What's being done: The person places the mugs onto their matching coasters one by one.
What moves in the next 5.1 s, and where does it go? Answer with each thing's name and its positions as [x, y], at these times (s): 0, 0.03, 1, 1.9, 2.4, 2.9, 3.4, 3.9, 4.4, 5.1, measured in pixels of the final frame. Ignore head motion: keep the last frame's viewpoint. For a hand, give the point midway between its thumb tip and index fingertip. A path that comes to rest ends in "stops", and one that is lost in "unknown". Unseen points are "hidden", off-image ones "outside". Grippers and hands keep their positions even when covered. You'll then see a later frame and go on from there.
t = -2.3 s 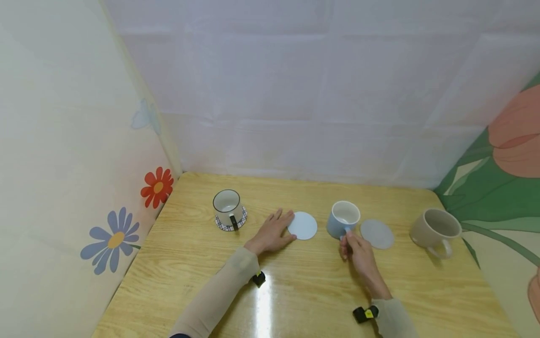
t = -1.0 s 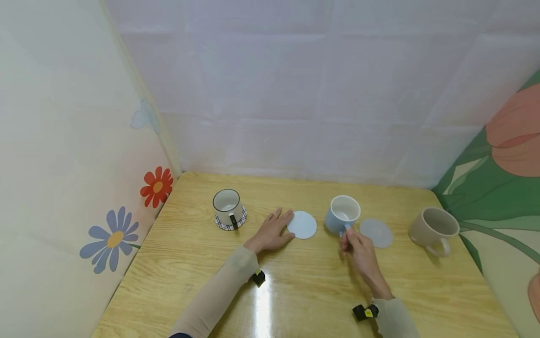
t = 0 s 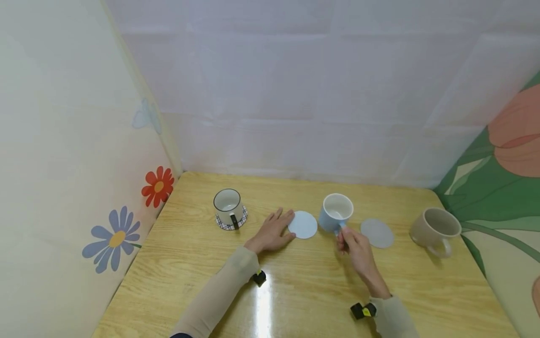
light blue mug: [336, 213] [336, 213] [330, 212] [323, 210] [321, 210] [319, 210] [317, 211] [314, 212] [312, 212] [309, 212]
right hand: [346, 237] [346, 237] [343, 236] [338, 235] [335, 234] [333, 234] [331, 233] [328, 233] [325, 232] [323, 232]

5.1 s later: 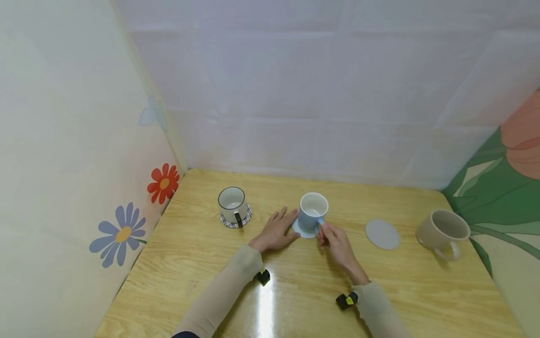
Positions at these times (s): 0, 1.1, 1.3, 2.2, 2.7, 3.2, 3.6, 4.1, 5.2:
left hand: [304, 224] [303, 225] [303, 224] [304, 224] [303, 224] [300, 225] [300, 224] [303, 219] [312, 210]
right hand: [327, 232] [325, 232] [324, 232] [321, 234] [320, 235] [318, 233] [324, 234] [329, 233] [351, 230]

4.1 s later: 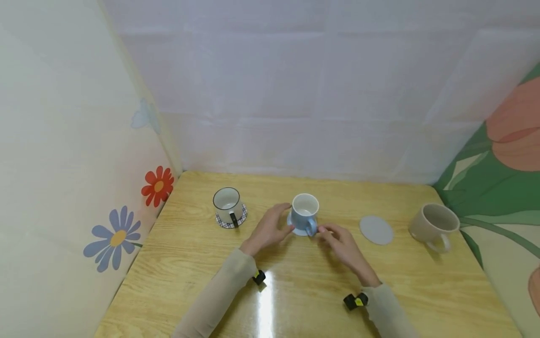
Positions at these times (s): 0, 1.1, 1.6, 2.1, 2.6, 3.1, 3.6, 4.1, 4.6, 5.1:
left hand: [298, 217] [306, 207] [313, 206] [324, 206] [337, 208] [345, 212] [353, 215] [361, 221] [362, 223] [364, 225]
right hand: [323, 230] [345, 226] [354, 224] [371, 222] [384, 223] [397, 225] [408, 228] [416, 231] [425, 233] [438, 235]

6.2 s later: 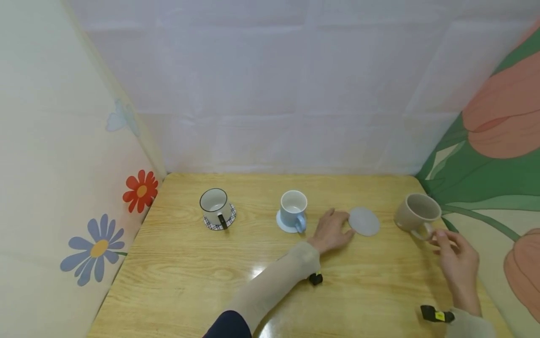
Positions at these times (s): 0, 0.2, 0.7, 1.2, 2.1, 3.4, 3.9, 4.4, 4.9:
large beige mug: [418, 213] [418, 213] [418, 213] [417, 212] [415, 213] [415, 209] [411, 207] [408, 206] [404, 205]
right hand: [444, 233] [445, 233] [435, 233] [428, 230] [430, 232] [433, 231] [430, 230] stops

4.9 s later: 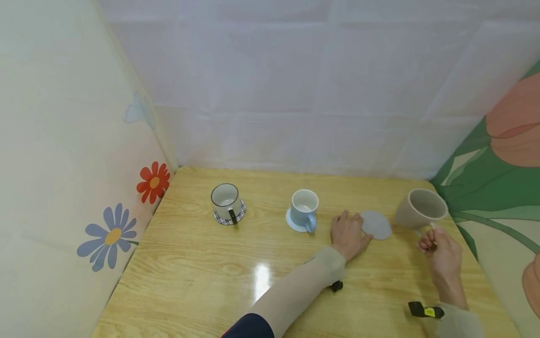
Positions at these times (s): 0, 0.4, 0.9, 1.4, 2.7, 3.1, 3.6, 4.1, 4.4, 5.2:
large beige mug: [420, 209] [417, 208] [412, 207] [410, 206] [398, 211] [396, 211] [393, 212] [391, 212] stops
right hand: [443, 235] [440, 234] [435, 232] [433, 231] [420, 235] [417, 235] [413, 235] [411, 236] [411, 235] [406, 236]

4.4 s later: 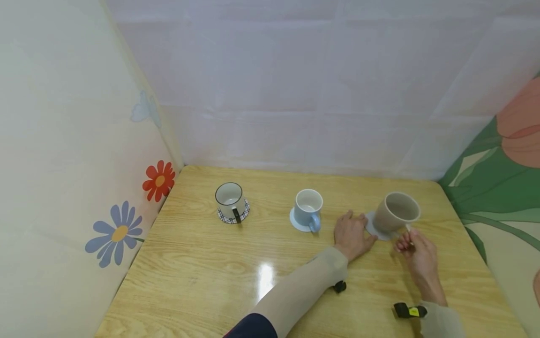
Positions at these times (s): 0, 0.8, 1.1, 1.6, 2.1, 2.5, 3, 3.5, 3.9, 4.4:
left hand: [379, 229] [379, 230] [379, 230] [379, 230] [379, 230] [379, 230] [377, 232] [373, 235] [372, 234] [368, 224]
right hand: [417, 237] [412, 237] [411, 238] [411, 238] [409, 237] [407, 237] stops

